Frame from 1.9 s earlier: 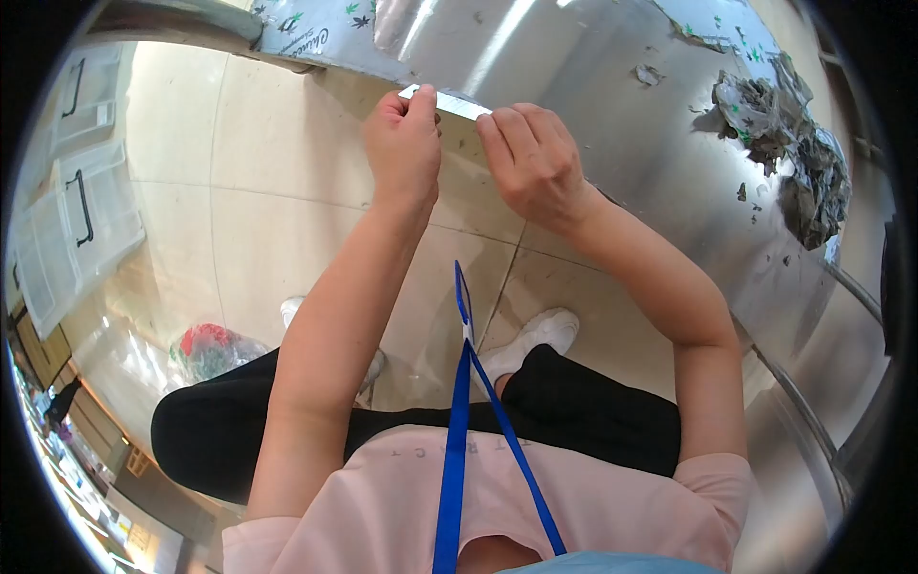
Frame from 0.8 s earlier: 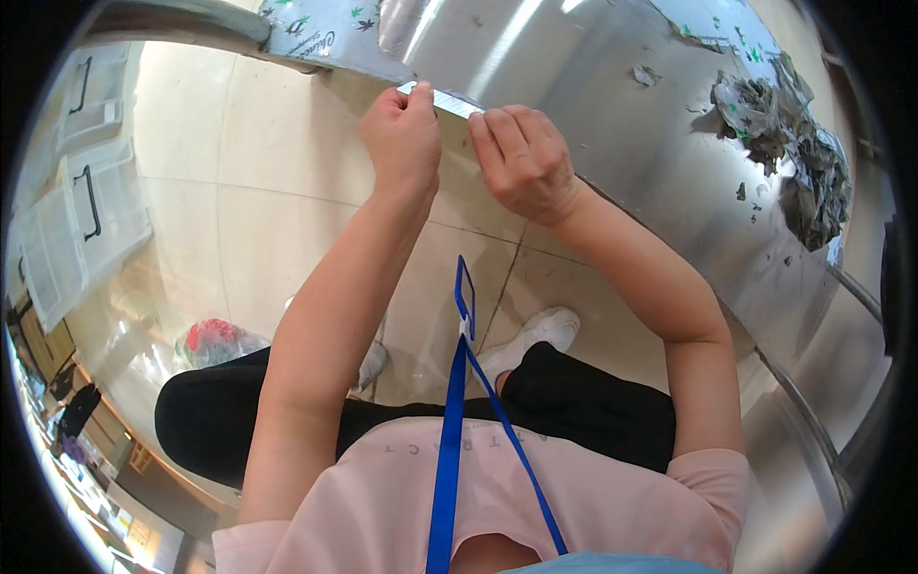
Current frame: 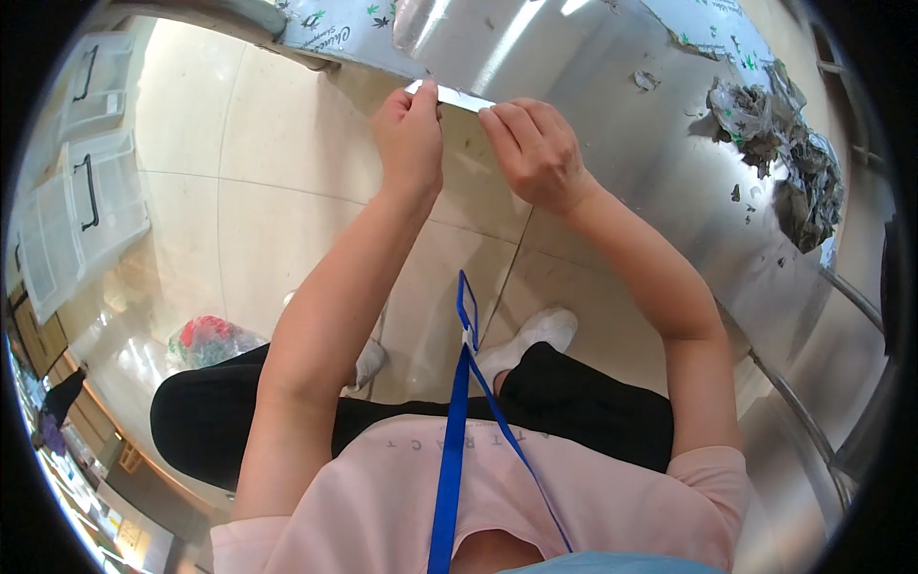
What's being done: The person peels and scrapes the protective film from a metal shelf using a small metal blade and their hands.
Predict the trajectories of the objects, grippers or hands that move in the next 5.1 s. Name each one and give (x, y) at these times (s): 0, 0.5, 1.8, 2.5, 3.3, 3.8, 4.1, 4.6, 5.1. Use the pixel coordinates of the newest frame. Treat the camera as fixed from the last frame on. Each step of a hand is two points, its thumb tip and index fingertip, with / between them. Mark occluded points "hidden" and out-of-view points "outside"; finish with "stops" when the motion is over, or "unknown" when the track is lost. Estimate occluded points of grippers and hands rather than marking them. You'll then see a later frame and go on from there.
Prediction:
small metal blade: (455, 98) (455, 100) (496, 63) (476, 95) (461, 100) (474, 102) (479, 108) (452, 112) (430, 111)
left hand: (428, 79)/(431, 97) (440, 80)/(445, 102) (485, 49)/(493, 81) (438, 84)/(459, 111) (426, 86)/(448, 108) (441, 86)/(458, 112) (445, 92)/(462, 118) (419, 106)/(436, 129) (400, 107)/(419, 123)
right hand: (499, 134)/(496, 112) (496, 136)/(493, 115) (504, 71)/(498, 66) (660, 18)/outside outside outside (642, 19)/outside (516, 107)/(506, 83) (486, 116)/(476, 100)

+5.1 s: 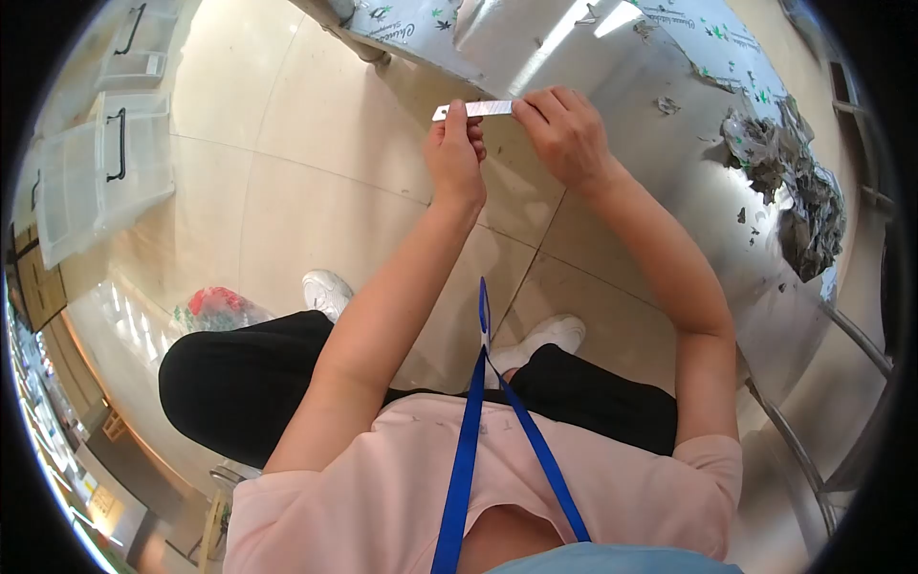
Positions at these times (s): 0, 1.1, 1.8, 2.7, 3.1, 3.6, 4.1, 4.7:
small metal blade: (480, 109) (447, 81) (448, 87) (453, 90) (445, 80) (468, 108) (443, 95) (451, 89)
left hand: (454, 102)/(469, 118) (444, 75)/(456, 90) (446, 82)/(459, 100) (448, 85)/(468, 104) (449, 73)/(467, 91) (465, 103)/(487, 120) (443, 89)/(468, 104) (456, 84)/(477, 99)
right hand: (529, 120)/(523, 105) (493, 96)/(490, 83) (497, 98)/(494, 88) (500, 99)/(493, 87) (496, 88)/(489, 76) (516, 113)/(508, 99) (498, 97)/(486, 87) (502, 92)/(491, 82)

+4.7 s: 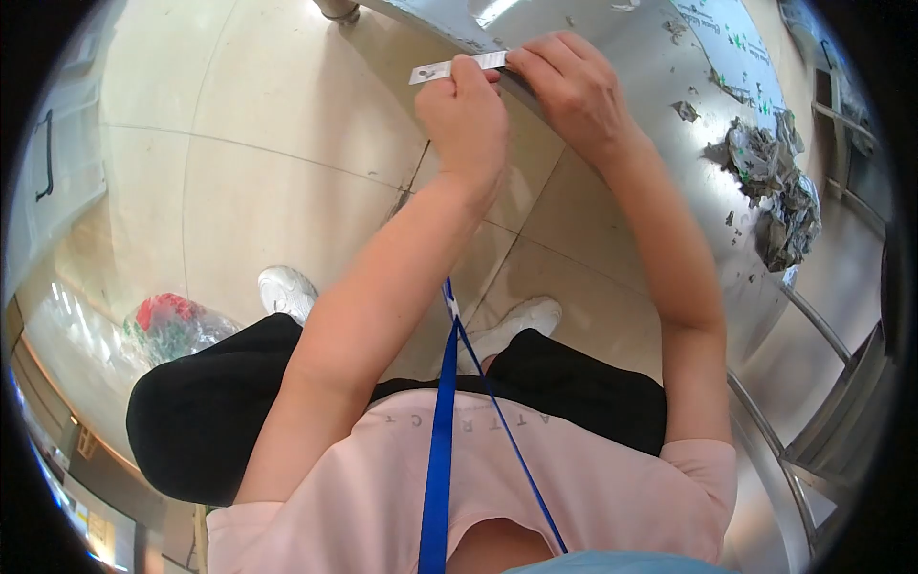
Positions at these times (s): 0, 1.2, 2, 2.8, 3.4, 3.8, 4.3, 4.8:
small metal blade: (465, 66) (465, 66) (455, 53) (525, 39) (615, 24) stops
crumpled scrap of protective film: hidden hidden hidden hidden (493, 26) (469, 19) (460, 5) (461, 4)
left hand: (470, 59)/(493, 80) (474, 53)/(494, 75) (469, 41)/(488, 65) (486, 48)/(489, 69) (479, 25)/(469, 5) (457, 15)/(440, 3) (450, 9)/outside outside
right hand: (529, 78)/(518, 65) (528, 73)/(519, 61) (523, 64)/(515, 55) (559, 56)/(561, 48) (524, 27)/(527, 26) (488, 13)/(491, 11) outside outside

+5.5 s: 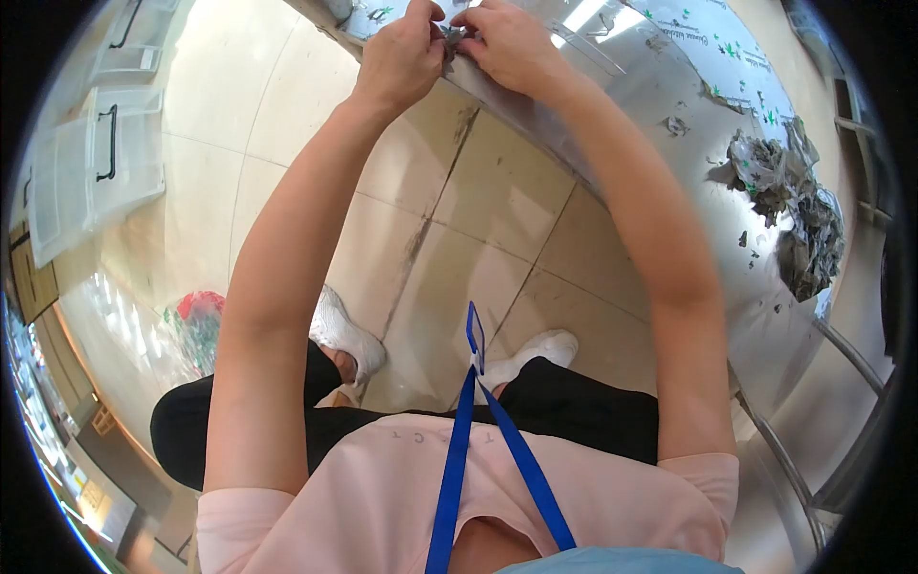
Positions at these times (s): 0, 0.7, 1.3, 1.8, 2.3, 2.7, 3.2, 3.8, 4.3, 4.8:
crumpled scrap of protective film: (453, 37) (438, 22) (439, 23) (455, 4) (445, 4) outside outside (710, 30) (665, 49) hidden
left hand: (437, 37)/(430, 19) outside (439, 24)/(426, 4) outside outside outside unknown
right hand: (468, 30)/(465, 26) (434, 23)/(435, 16) (450, 20)/(451, 20) outside outside outside unknown

